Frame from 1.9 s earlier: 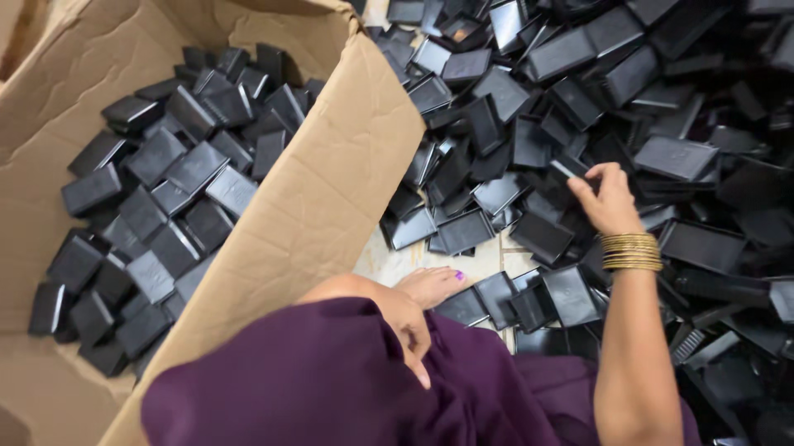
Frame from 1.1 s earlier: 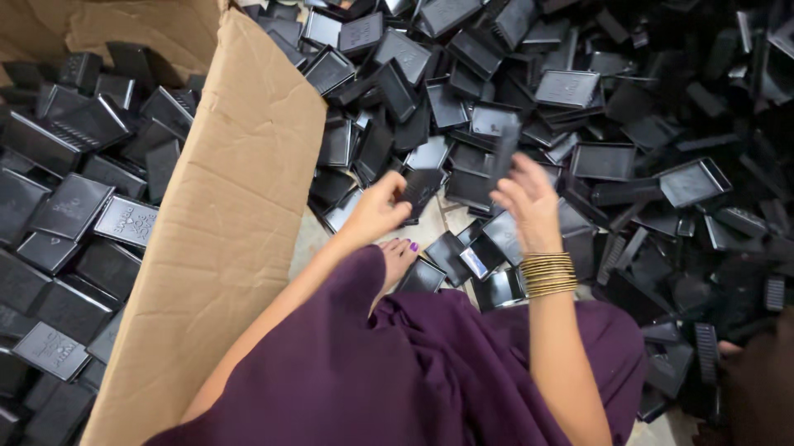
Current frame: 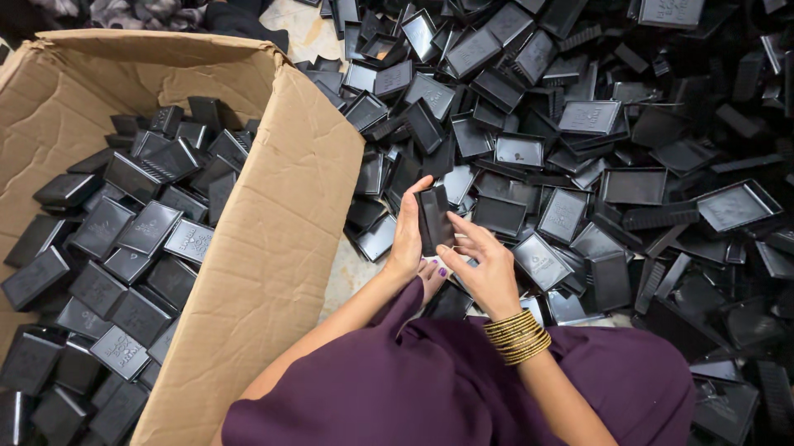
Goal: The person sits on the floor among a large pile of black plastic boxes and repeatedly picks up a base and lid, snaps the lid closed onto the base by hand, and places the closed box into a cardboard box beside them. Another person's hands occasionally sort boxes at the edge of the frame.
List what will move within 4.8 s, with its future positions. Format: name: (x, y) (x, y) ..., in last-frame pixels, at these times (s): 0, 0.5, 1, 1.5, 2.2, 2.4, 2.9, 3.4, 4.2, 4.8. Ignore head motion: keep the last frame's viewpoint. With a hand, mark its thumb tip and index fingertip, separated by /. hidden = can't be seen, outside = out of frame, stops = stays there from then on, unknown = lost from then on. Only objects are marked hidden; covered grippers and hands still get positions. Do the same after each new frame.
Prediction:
black plastic box base: (426, 223) (444, 226) (425, 227) hidden hidden hidden hidden hidden hidden hidden
black plastic box base: (563, 214) (563, 214) (563, 214) (574, 199) (437, 224) (439, 228) (438, 227) (442, 228) (442, 237) hidden
black plastic box lid: (499, 216) (499, 216) (499, 216) (499, 216) (497, 213) (471, 216) (461, 220) (449, 226) (443, 234) hidden
left hand: (408, 196)/(430, 179) (439, 198)/(435, 201) (410, 194)/(397, 208) (404, 171)/(416, 168) (410, 198)/(451, 204) (416, 199)/(449, 214) (421, 203)/(455, 206) (422, 204)/(456, 209) (441, 225)/(427, 228) (294, 168)/(319, 151)
right hand: (441, 251)/(451, 214) (454, 244)/(470, 212) (449, 253)/(460, 228) (552, 210)/(591, 195) (509, 209)/(517, 198) (470, 232)/(485, 214) (454, 240)/(472, 208) (439, 251)/(461, 203) (446, 259)/(452, 237) (476, 175)/(467, 165)

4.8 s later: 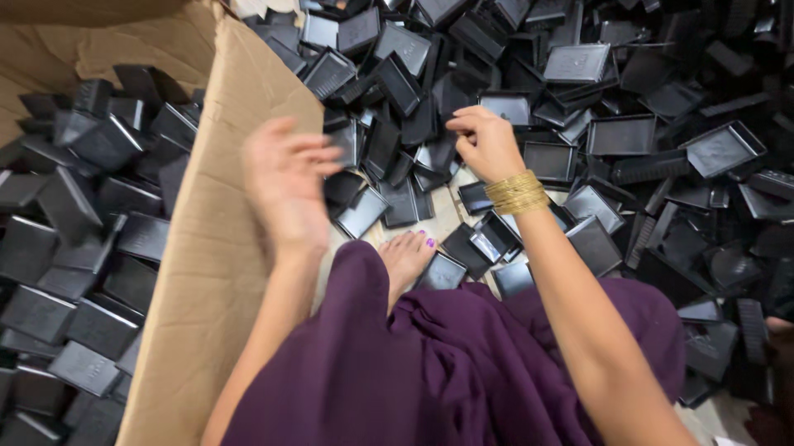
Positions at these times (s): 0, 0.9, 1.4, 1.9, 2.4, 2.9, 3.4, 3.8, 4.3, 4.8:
black plastic box base: hidden (413, 195) (401, 185) (418, 190) (415, 187) (420, 189) (423, 196) (416, 203) (122, 145) hidden
black plastic box lid: hidden (469, 221) (427, 187) (429, 189) (438, 182) (429, 187) (427, 194) (417, 198) (123, 139) hidden
black plastic box base: hidden (554, 170) (554, 170) (554, 170) (554, 170) (554, 170) (554, 170) (554, 170) (550, 166) (430, 178)
left hand: (260, 144)/(286, 122) (389, 169)/(417, 165) (408, 170)/(406, 153) (404, 169)/(418, 150) (395, 163)/(417, 139) (398, 168)/(419, 145) (418, 173)/(405, 187) (419, 183)/(396, 195) (425, 249)/(422, 235) (408, 148)/(427, 142)
right hand: (460, 137)/(449, 127) (486, 209)/(478, 203) (422, 231)/(434, 185) (425, 214)/(443, 159) (428, 214)/(461, 140) (425, 221)/(449, 150) (425, 232)/(449, 157) (426, 224)/(435, 200) (520, 184)/(539, 175) (528, 196)/(542, 182)

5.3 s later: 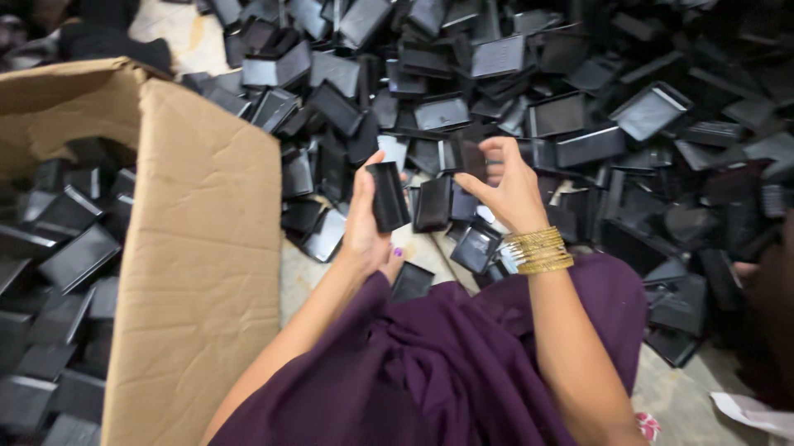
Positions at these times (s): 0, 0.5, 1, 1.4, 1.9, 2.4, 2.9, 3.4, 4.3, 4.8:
black plastic box base: (388, 196) (385, 199) (384, 201) (370, 212) (70, 235) hidden hidden hidden hidden hidden
black plastic box lid: (463, 159) (396, 195) (386, 195) (370, 207) (68, 231) hidden hidden hidden hidden hidden
black plastic box base: (335, 108) (335, 108) (335, 108) (335, 108) (335, 108) (335, 108) (349, 109) (413, 168) (400, 170) (393, 192)
black plastic box lid: hidden hidden hidden hidden (461, 202) (450, 203) (452, 178) (429, 164) (415, 176) (395, 186)
left hand: (363, 174)/(380, 154) (367, 175)/(385, 153) (361, 181)/(364, 197) (359, 190)/(354, 203) (192, 187)/(222, 167) (349, 141)/(338, 133) (331, 87)/(320, 99) (385, 156)/(414, 145) (405, 176)/(402, 148) (391, 171)/(355, 191)
right hand: (457, 184)/(482, 148) (389, 219)/(404, 165) (394, 220)/(398, 177) (384, 228)/(383, 199) (467, 191)/(494, 183) (450, 238)/(467, 204) (452, 199)/(470, 169) (420, 191)/(441, 146) (417, 213)/(423, 157) (405, 218)/(413, 182)

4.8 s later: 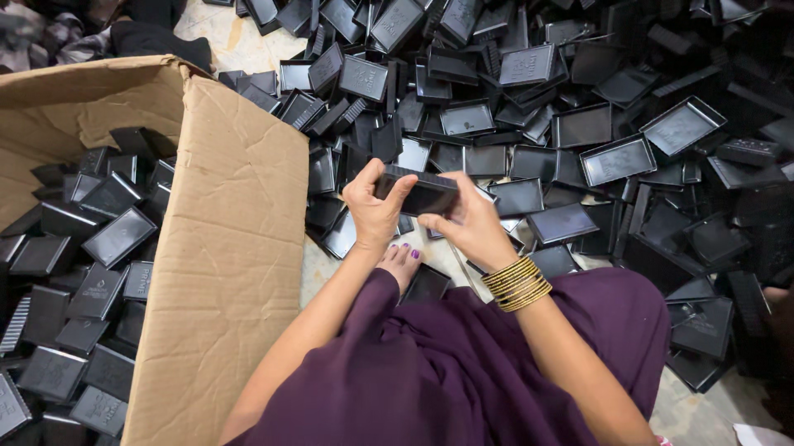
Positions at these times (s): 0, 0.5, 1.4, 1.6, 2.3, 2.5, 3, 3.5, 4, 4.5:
black plastic box base: (416, 196) (357, 175) hidden hidden hidden hidden hidden hidden hidden hidden
black plastic box lid: (417, 190) (362, 171) hidden hidden hidden hidden hidden hidden hidden hidden
black plastic box base: hidden hidden (436, 201) (391, 201) (409, 227) (407, 212) (401, 213) (397, 212) (400, 204) (404, 211)
black plastic box lid: hidden hidden hidden (440, 214) (426, 210) (415, 203) (409, 208) stops
left hand: (414, 175)/(378, 192) (321, 161)/(320, 171) (415, 183)/(423, 162) (359, 172)/(385, 163) (418, 201)/(420, 186) (405, 189)/(405, 177) (371, 182)/(390, 165) (362, 180)/(380, 160) (363, 178)/(386, 159) (404, 193)/(374, 201)
right hand: (425, 222)/(435, 187) (429, 165)/(433, 161) (460, 185)/(442, 200) (442, 212)/(457, 212) (436, 202)/(442, 178) (413, 235)/(435, 193) (407, 235)/(419, 191) (404, 235)/(416, 190) (401, 236)/(423, 187) (414, 230)/(422, 207)

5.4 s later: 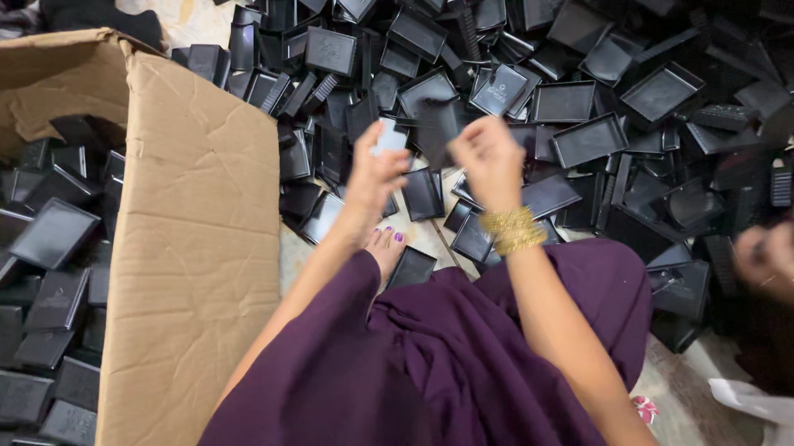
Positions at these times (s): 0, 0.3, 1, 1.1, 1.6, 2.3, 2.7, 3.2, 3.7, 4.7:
black plastic box base: (440, 130) (354, 169) (371, 175) (376, 183) (387, 186) (382, 194) (58, 170) hidden hidden hidden
black plastic box lid: hidden (411, 192) (403, 175) (404, 184) (395, 182) (383, 187) (58, 164) hidden hidden hidden
black plastic box base: hidden hidden hidden hidden hidden hidden hidden (406, 228) (387, 186) (383, 190)
black plastic box lid: hidden hidden hidden hidden hidden hidden hidden hidden (507, 136) (393, 183)
left hand: (384, 150)/(382, 125) (327, 159)/(361, 152) (375, 165)/(371, 142) (356, 160)/(374, 142) (369, 167)/(391, 145) (368, 169)/(349, 195) (64, 211)/(123, 150) (399, 188)/(406, 192) (354, 158)/(387, 149) (360, 168)/(380, 142)
right hand: (456, 145)/(465, 140) (402, 180)/(420, 168) (397, 207)/(415, 177) (398, 208)/(417, 177) (386, 207)/(404, 146) (394, 213)/(398, 181) (466, 219)/(485, 199) (424, 236)/(427, 228) (480, 169)/(479, 142) (391, 206)/(406, 153)

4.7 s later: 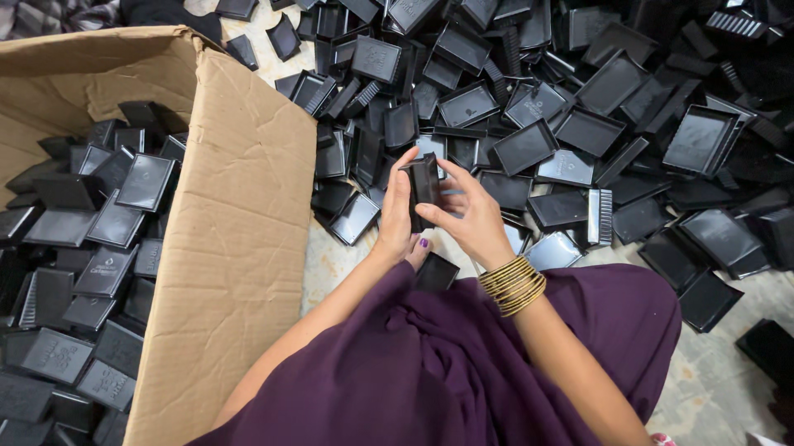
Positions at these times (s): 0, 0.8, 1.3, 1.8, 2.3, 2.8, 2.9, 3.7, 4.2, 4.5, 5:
black plastic box base: (417, 195) (422, 196) (392, 190) hidden hidden hidden hidden hidden hidden hidden hidden
black plastic box lid: (427, 188) (423, 189) (392, 186) hidden hidden hidden hidden hidden hidden hidden hidden
black plastic box base: hidden hidden hidden (463, 148) (377, 188) (379, 189) (382, 191) (403, 196) (411, 196) (417, 187) (412, 203)
black plastic box lid: hidden hidden hidden hidden hidden (457, 208) (451, 203) (416, 186) (420, 192) (422, 184) (412, 197)
left hand: (397, 172)/(418, 148) (413, 183)/(407, 191) (381, 174)/(371, 194) (366, 150)/(390, 153) (348, 168)/(360, 150) (346, 169)/(366, 150) (349, 169)/(368, 148) (380, 167)/(413, 155) (388, 168)/(412, 152) (389, 170)/(412, 152) (398, 179)/(383, 193)
right hand: (423, 211)/(442, 161) (431, 212)/(437, 185) (430, 203)/(430, 182) (464, 180)/(471, 169) (430, 222)/(440, 210) (473, 216)/(493, 201) (464, 221)/(483, 193) (419, 209)/(433, 174) (416, 216)/(432, 169) (411, 218)/(441, 162) (420, 215)/(428, 197)

